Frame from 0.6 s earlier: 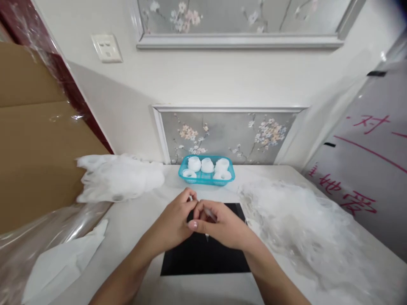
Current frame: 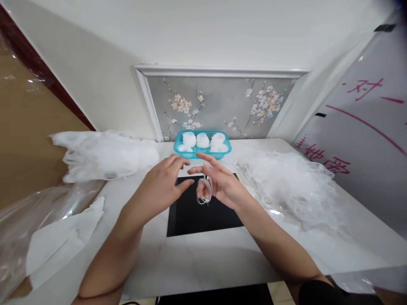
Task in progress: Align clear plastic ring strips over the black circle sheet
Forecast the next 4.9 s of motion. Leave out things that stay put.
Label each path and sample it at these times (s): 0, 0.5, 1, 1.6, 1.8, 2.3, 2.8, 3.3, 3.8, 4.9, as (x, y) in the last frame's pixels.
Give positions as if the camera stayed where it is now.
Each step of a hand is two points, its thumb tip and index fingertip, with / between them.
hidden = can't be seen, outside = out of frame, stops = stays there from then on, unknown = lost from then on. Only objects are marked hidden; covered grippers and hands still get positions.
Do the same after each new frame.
stack of translucent rings: (204, 191) (208, 191) (201, 176) (194, 188) (195, 182) (190, 173) (186, 178) (207, 191) (201, 190) (210, 184)
left hand: (192, 179)/(191, 171) (203, 184)/(211, 182) (187, 166)/(192, 168) (195, 189)/(205, 186) (189, 173)/(199, 177) (179, 157)/(186, 153) (179, 164)/(183, 156) (204, 197)/(203, 185) (185, 171)/(182, 164) (204, 203)/(206, 209)
right hand: (205, 163)/(197, 155) (220, 163)/(192, 174) (199, 185)/(214, 146) (194, 190)/(196, 156) (194, 190)/(192, 159) (196, 188)/(201, 157) (203, 181)/(192, 187) (200, 177)/(194, 173) (186, 216)/(191, 171) (205, 178)/(201, 169)

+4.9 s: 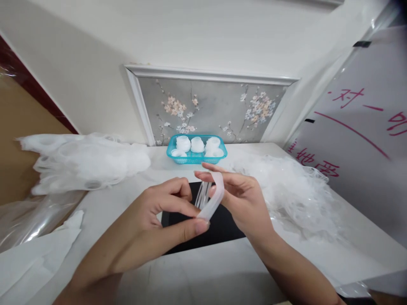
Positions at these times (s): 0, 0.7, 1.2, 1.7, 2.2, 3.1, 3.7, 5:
stack of translucent rings: (211, 197) (217, 216) (220, 221) (222, 221) (215, 222) (206, 201) (214, 193) (212, 196)
left hand: (204, 221)/(206, 229) (190, 213)/(210, 216) (189, 232)/(207, 229) (184, 232)/(209, 228) (190, 208)/(198, 215) (207, 230)/(205, 241) (199, 221)/(207, 224) (205, 223)/(207, 224)
right hand: (205, 190)/(200, 179) (212, 280)/(195, 188) outside/(196, 194) (223, 296)/(195, 195) outside/(185, 202) (201, 193)/(191, 176) (197, 205)/(201, 177) (210, 190)/(200, 175)

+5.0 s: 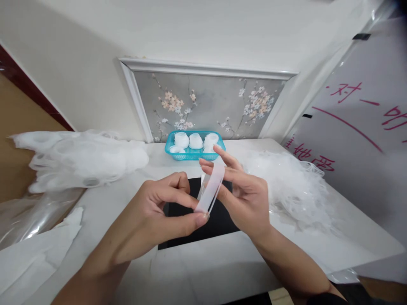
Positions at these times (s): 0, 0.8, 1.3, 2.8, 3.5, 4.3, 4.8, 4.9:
stack of translucent rings: (210, 190) (204, 199) (202, 197) (207, 186) (200, 200) (200, 195) (201, 192) (202, 192)
left hand: (203, 216)/(205, 217) (204, 206)/(207, 218) (202, 210)/(199, 222) (202, 210)/(207, 214) (197, 206)/(200, 218) (195, 204)/(198, 220) (203, 202)/(200, 210) (205, 203)/(200, 210)
right hand: (208, 184)/(198, 169) (189, 217)/(186, 185) (190, 214)/(186, 186) (208, 191)/(197, 167) (179, 224)/(183, 181) (188, 208)/(184, 178) (192, 202)/(186, 175) (193, 202)/(186, 177)

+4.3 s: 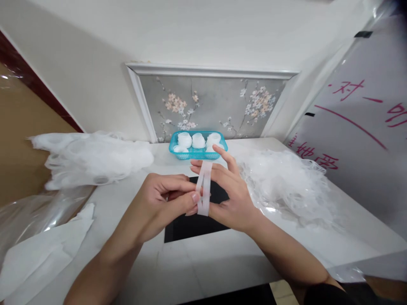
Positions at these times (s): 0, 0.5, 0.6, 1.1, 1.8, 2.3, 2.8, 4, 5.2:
stack of translucent rings: (203, 188) (205, 186) (205, 185) (204, 189) (206, 186) (208, 187) (208, 187) (204, 198) (205, 178)
left hand: (200, 195)/(203, 209) (206, 194)/(204, 202) (208, 195)/(204, 202) (207, 197)/(204, 203) (204, 197)/(202, 205) (204, 200)/(205, 209) (202, 198)/(201, 214) (206, 208)/(199, 226) (207, 196)/(197, 212)
right hand: (193, 201)/(189, 173) (196, 195)/(191, 170) (197, 195)/(191, 172) (195, 201)/(189, 176) (196, 199)/(191, 173) (198, 198)/(193, 171) (196, 201)/(193, 170) (191, 217)/(186, 181) (207, 168)/(202, 167)

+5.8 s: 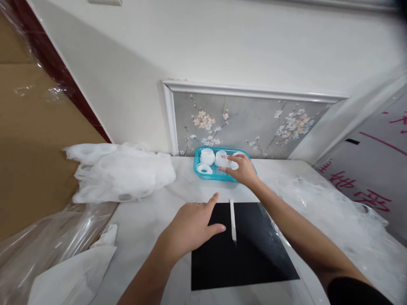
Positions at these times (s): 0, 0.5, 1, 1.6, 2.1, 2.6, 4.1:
white craft knife: (233, 223) (233, 223) (233, 223) (233, 223) (232, 224) (280, 225) (291, 300)
stack of translucent rings: (224, 163) (220, 170) stops
clear plastic sheet with ring pattern: hidden hidden hidden (108, 168) (108, 117) (211, 246) (245, 288)
left hand: (227, 227)/(219, 194) (218, 226)/(208, 207) (220, 230)/(209, 213) (175, 189)/(171, 178) (69, 70)/(64, 74) (190, 47)/(184, 59) (214, 270)/(195, 254)
right hand: (222, 167)/(223, 159) (222, 174)/(218, 172) (222, 175)/(218, 175) (222, 167)/(219, 169) (235, 213)/(226, 211) (258, 205)/(259, 208) (264, 279)/(271, 265)

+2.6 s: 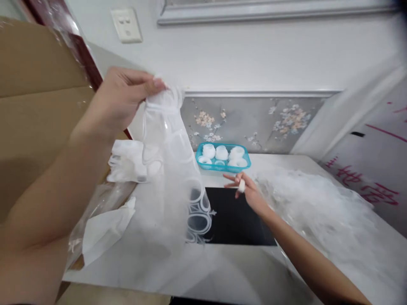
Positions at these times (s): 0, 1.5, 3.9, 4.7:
white craft knife: (242, 186) (252, 244) outside (265, 182)
clear plastic sheet with ring pattern: (175, 165) (218, 232) (242, 194) (224, 205)
left hand: (165, 83)/(167, 85) (202, 229)/(190, 220) (180, 122)/(175, 117) (195, 174)/(191, 177)
right hand: (236, 180)/(238, 183) (241, 239)/(249, 230) (367, 135)/outside (253, 180)/(266, 181)

